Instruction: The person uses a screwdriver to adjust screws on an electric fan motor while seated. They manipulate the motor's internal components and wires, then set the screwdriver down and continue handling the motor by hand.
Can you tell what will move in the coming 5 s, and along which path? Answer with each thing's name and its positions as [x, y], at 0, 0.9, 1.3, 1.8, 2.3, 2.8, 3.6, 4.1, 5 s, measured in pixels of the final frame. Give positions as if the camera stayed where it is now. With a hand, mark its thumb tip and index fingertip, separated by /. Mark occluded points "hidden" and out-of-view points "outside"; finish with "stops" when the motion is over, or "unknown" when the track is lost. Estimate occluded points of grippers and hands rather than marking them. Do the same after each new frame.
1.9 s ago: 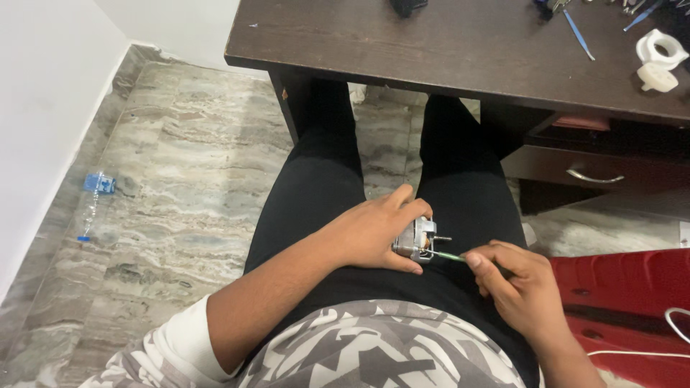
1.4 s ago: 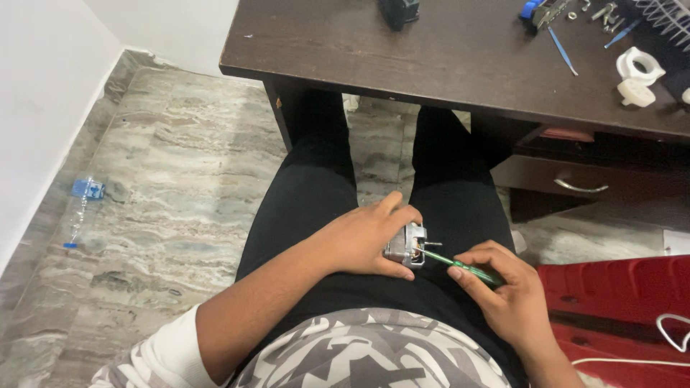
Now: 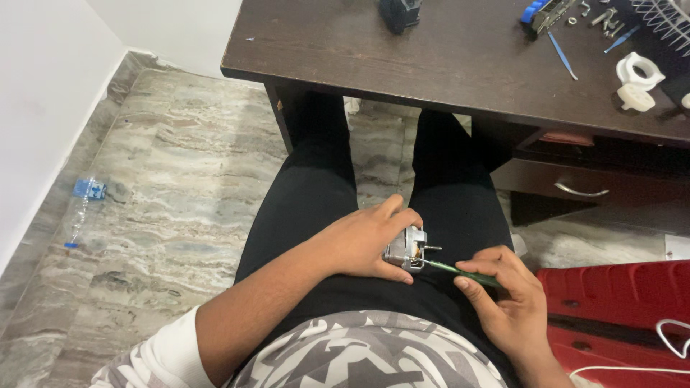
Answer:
left hand: [408, 288]/[416, 228] [407, 287]/[417, 228] [408, 287]/[418, 229] [409, 288]/[420, 231] [406, 287]/[418, 231] [402, 287]/[422, 225] [398, 284]/[406, 214] stops

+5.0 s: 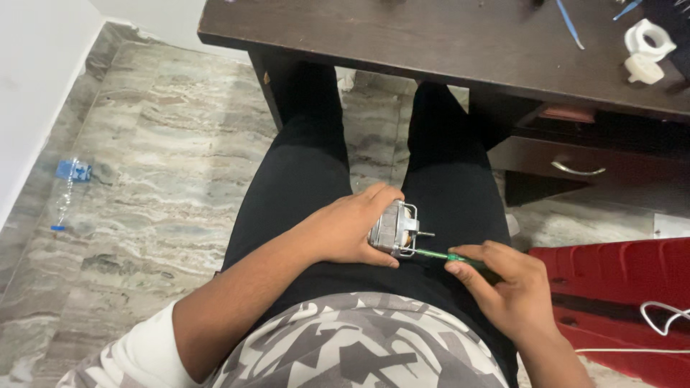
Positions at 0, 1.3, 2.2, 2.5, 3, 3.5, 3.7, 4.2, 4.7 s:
green-handled screwdriver: [453, 258] [446, 273] [434, 266] [443, 266] [444, 266] [426, 268] [452, 259] [443, 268] [429, 267]
right hand: [449, 267]/[456, 251] [436, 281]/[443, 263] [434, 264]/[438, 267] [434, 275]/[444, 262] [436, 269]/[442, 251] [427, 259]/[428, 267] [455, 254]/[447, 260] [437, 275]/[439, 262] [433, 282]/[433, 266]

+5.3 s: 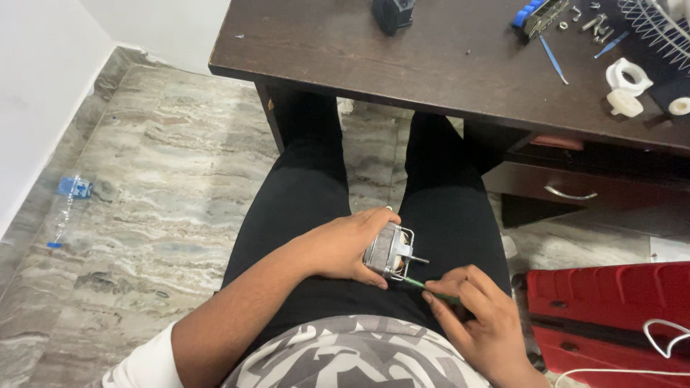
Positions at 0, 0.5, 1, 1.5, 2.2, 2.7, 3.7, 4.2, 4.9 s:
right hand: [429, 302]/[431, 287] [426, 301]/[428, 286] [425, 296]/[434, 279] [425, 301]/[427, 284] [429, 282]/[420, 278] [426, 297]/[422, 280] [431, 286]/[429, 281] [435, 291]/[431, 280] [429, 301]/[425, 283]

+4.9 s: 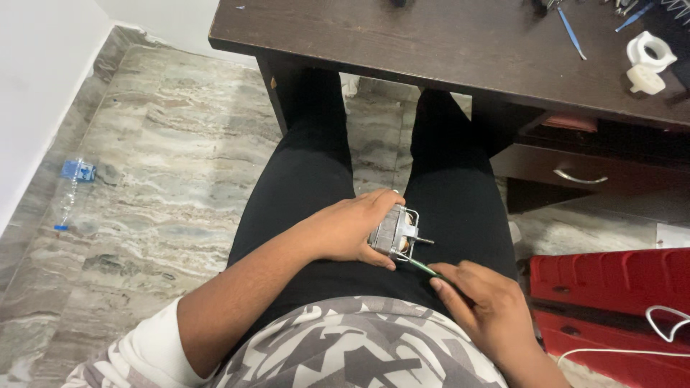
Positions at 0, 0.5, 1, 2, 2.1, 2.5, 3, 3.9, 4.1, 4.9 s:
grey metal fan motor with wires: [395, 232] [395, 234] [393, 238] [396, 243] [398, 243] [398, 247] [398, 245] [396, 247] [397, 246] [401, 242]
green-handled screwdriver: [433, 274] [427, 266] [419, 272] [466, 248] [463, 250] [459, 257] [462, 258] [440, 245] [442, 244] [444, 230]
left hand: [390, 271]/[398, 201] [387, 273]/[398, 208] [388, 272]/[402, 206] [393, 280]/[408, 211] [394, 284]/[410, 211] [390, 287]/[411, 218] [390, 287]/[411, 218] [393, 287]/[412, 218] [394, 286]/[413, 217] [400, 285]/[415, 211]
right hand: [436, 283]/[432, 264] [430, 285]/[426, 263] [427, 278]/[421, 281] [479, 255]/[464, 248] [470, 256]/[470, 248] [452, 259]/[459, 248] [455, 260]/[460, 247] [448, 265]/[445, 241] [448, 258]/[443, 241] [466, 237]/[440, 237]

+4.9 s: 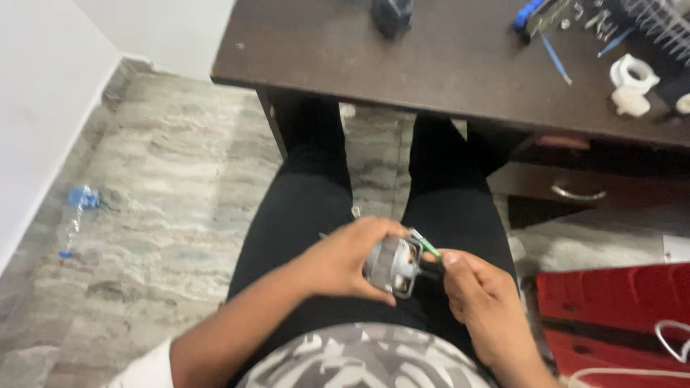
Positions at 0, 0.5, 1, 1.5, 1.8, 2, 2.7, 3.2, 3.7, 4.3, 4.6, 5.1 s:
grey metal fan motor with wires: [392, 265] [387, 244] [351, 220] [350, 227] [357, 222] [365, 221] [370, 235] [364, 245] [362, 244] [360, 232] [373, 257] [368, 251]
green-handled screwdriver: [434, 252] [464, 242] [438, 224] [439, 213] [435, 211] [424, 228] [449, 231] [436, 233] [433, 241] [470, 236] [462, 168] [377, 191]
left hand: [392, 308]/[405, 234] [354, 230]/[382, 200] [328, 188]/[371, 179] [313, 171]/[387, 192] [329, 174]/[383, 198] [338, 181]/[377, 192] [353, 191]/[386, 203] [347, 202]/[387, 217] [342, 204]/[384, 213] [336, 187]/[378, 199] [361, 218]/[406, 201] [352, 209]/[399, 211]
right hand: [456, 259]/[432, 258] [470, 268]/[445, 237] [448, 249]/[420, 226] [444, 233]/[428, 206] [436, 240]/[417, 225] [388, 280]/[403, 246] [415, 262]/[424, 255] [400, 274]/[408, 257] [413, 279]/[413, 260] [447, 277]/[447, 248] [432, 209]/[440, 188] [374, 215]/[368, 212]

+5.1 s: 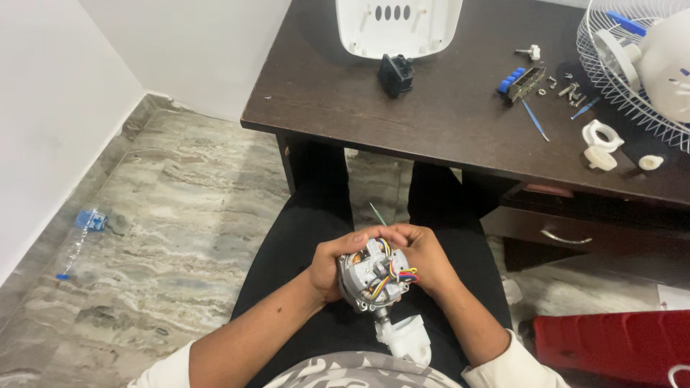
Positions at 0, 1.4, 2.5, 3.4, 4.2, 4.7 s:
grey metal fan motor with wires: [374, 275] [342, 243] [356, 260] [361, 265] [361, 264] [363, 277]
green-handled screwdriver: [382, 220] [467, 154] [466, 130] stops
left hand: [363, 235]/[404, 239] [311, 222]/[335, 215] [330, 239]/[354, 241] [333, 228]/[364, 242] [347, 221]/[381, 241] [358, 236]/[385, 253]
right hand: [380, 242]/[374, 239] [459, 167]/[466, 153] [604, 121]/[578, 115] [570, 125]/[576, 120] [545, 171]/[542, 152] [377, 314]/[375, 301]

